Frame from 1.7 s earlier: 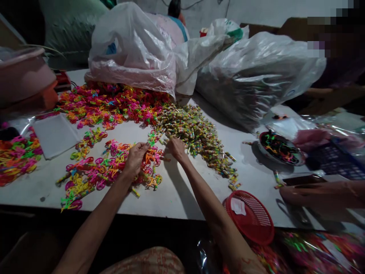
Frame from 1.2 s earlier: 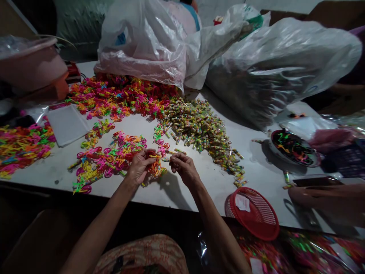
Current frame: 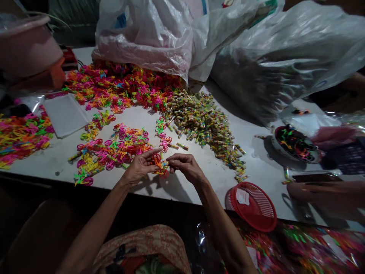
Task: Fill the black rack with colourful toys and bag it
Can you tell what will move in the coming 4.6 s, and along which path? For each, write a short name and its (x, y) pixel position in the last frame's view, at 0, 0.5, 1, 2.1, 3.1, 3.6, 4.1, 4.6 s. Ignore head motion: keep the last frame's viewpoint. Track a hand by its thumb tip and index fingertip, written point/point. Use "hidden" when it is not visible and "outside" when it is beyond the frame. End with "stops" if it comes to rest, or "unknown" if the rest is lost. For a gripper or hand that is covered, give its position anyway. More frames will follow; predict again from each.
orange toy bicycle: (159, 161) (156, 163) (147, 163) hidden hidden hidden hidden hidden
green and pink toy bicycle: (161, 132) (161, 132) (161, 132) (163, 131) (160, 157) hidden hidden hidden
green toy bicycle with red wheels: hidden hidden hidden hidden (171, 142) (171, 140) (170, 137) (165, 149)
wrapped candy stick: (165, 163) (163, 165) (152, 164) hidden hidden hidden hidden hidden
wrapped candy stick: hidden hidden hidden (175, 146) (165, 157) hidden hidden hidden
wrapped candy stick: hidden hidden hidden hidden hidden (179, 131) (178, 148) (173, 152)
left hand: (161, 168)/(162, 150) (158, 171)/(161, 154) (149, 167)/(152, 153) (166, 132)/(162, 127) (164, 157)/(158, 153) (166, 140)/(170, 142) (171, 138)/(171, 137) (171, 151)/(167, 151)
right hand: (169, 162)/(166, 161) (165, 164)/(163, 164) (151, 164)/(148, 165) (181, 144)/(184, 142) (166, 159)/(168, 157) (181, 132)/(180, 131) (183, 145)/(184, 137) (176, 152)/(179, 152)

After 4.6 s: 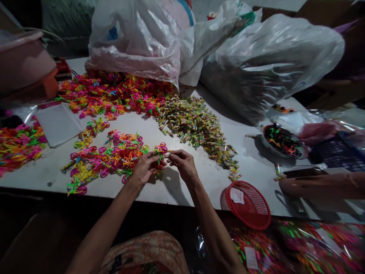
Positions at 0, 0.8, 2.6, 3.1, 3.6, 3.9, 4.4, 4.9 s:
black slotted plastic rack: hidden hidden hidden hidden outside (31, 176) (13, 171) (125, 195)
black slotted plastic rack: hidden hidden hidden hidden outside (50, 165) (29, 162) (38, 168)
green toy bicycle with red wheels: (158, 153) (146, 153) hidden hidden (116, 162) (119, 163) (128, 165) (127, 167)
wrapped candy stick: (166, 155) (159, 159) hidden hidden hidden hidden hidden hidden
left hand: (163, 155)/(160, 154) (156, 156)/(155, 156) outside unknown
right hand: (168, 155)/(171, 154) (161, 155)/(163, 156) unknown

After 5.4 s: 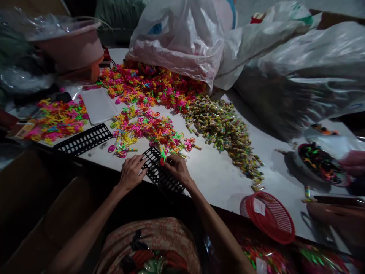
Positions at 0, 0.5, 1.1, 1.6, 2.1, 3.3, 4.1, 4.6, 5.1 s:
black slotted plastic rack: (162, 170) (168, 172) (170, 170) (165, 172) (169, 172) (173, 168) (167, 169) (175, 167) (175, 167)
green toy bicycle with red wheels: (163, 157) (164, 155) (145, 160) (145, 166) (145, 166) (145, 166) hidden hidden hidden
green toy bicycle with yellow wheels: hidden hidden hidden (131, 142) (167, 164) (149, 183) (151, 187) stops
yellow toy bicycle: hidden hidden hidden hidden (178, 152) (178, 152) (179, 156) (169, 156) (150, 157)
left hand: (146, 168)/(148, 160) (148, 172)/(148, 171) (147, 175)/(149, 178) (136, 176)/(140, 176) (146, 166)/(148, 165) (146, 164)/(149, 164) (151, 169)/(150, 146) (151, 164)/(149, 146) (155, 163)/(154, 148)
right hand: (164, 162)/(166, 164) (156, 158)/(158, 161) (151, 161)/(148, 162) (137, 147)/(136, 148) (158, 170)/(161, 170) (151, 181)/(148, 181) (186, 161)/(183, 160) (155, 159)/(159, 160) (154, 163)/(151, 162)

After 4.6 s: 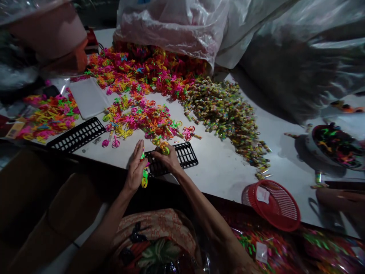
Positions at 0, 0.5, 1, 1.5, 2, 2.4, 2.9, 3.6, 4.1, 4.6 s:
yellow toy bicycle: (164, 148) (145, 150) hidden hidden hidden hidden hidden hidden hidden hidden
pink toy bicycle: (188, 132) (188, 132) (193, 133) (161, 161) (155, 173) (146, 178) stops
green and pink toy bicycle: hidden hidden (176, 129) (176, 129) (176, 129) (178, 130) (194, 133) (155, 146) (148, 149) (149, 146)
left hand: (146, 158)/(143, 139) (150, 156)/(149, 141) (149, 157)/(151, 141) (148, 156)/(150, 140) (151, 156)/(151, 139) (148, 157)/(147, 141) (149, 156)/(149, 140) (146, 156)/(149, 140) (148, 155)/(146, 137) (148, 154)/(147, 137)
right hand: (150, 152)/(155, 152) (150, 156)/(148, 154) (196, 139)/(194, 138) (156, 169)/(159, 168) (154, 174)/(152, 176) (177, 136)/(176, 134) (197, 141)/(195, 140) (149, 151)/(152, 153) (149, 154)/(150, 157) (156, 150)/(160, 150)

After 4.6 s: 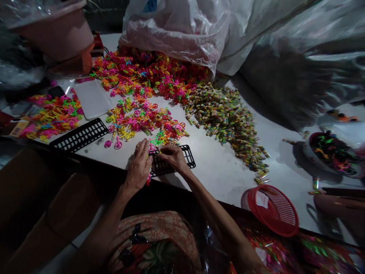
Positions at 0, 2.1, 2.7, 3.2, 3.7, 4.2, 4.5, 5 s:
orange and red toy bicycle: hidden (160, 165) (151, 172) (151, 172) (151, 172) (151, 172) (151, 172) hidden
green and pink toy bicycle: hidden (162, 134) (163, 135) (171, 143) (149, 148) (151, 146) hidden hidden
pink and yellow toy bicycle: hidden hidden hidden hidden (180, 129) (178, 131) (166, 163) (156, 168)
left hand: (150, 156)/(150, 139) (151, 154)/(156, 142) (154, 155)/(152, 142) (154, 156)/(154, 142) (155, 157)/(158, 142) (155, 156)/(157, 144) (154, 155)/(157, 143) (161, 158)/(158, 143)
right hand: (158, 152)/(162, 152) (153, 167)/(158, 170) (168, 139)/(168, 140) (162, 150)/(162, 150) (154, 151)/(151, 151) (181, 138)/(185, 140) (157, 165)/(161, 168) (155, 171)/(153, 170)

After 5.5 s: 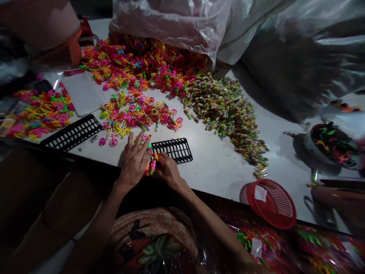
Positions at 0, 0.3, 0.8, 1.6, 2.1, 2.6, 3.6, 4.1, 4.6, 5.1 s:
pink and orange toy bicycle: hidden hidden hidden (172, 124) (173, 124) (174, 137) (160, 135) hidden hidden hidden
orange toy bicycle with pink wheels: hidden hidden hidden hidden hidden (178, 123) (178, 123) (178, 123) (185, 128) (185, 128)
left hand: (150, 152)/(151, 137) (151, 156)/(154, 140) (147, 153)/(152, 141) (152, 153)/(154, 156) (154, 155)/(157, 153) (153, 153)/(154, 154) (153, 153)/(155, 148) (153, 153)/(156, 139) stops
right hand: (154, 166)/(154, 167) (153, 168)/(152, 171) (158, 158)/(151, 153) (155, 155)/(154, 152) (179, 126)/(177, 126) (179, 142)/(177, 142) (151, 141)/(156, 143) (166, 130)/(161, 127) (186, 126)/(184, 128) (191, 128)/(190, 129)

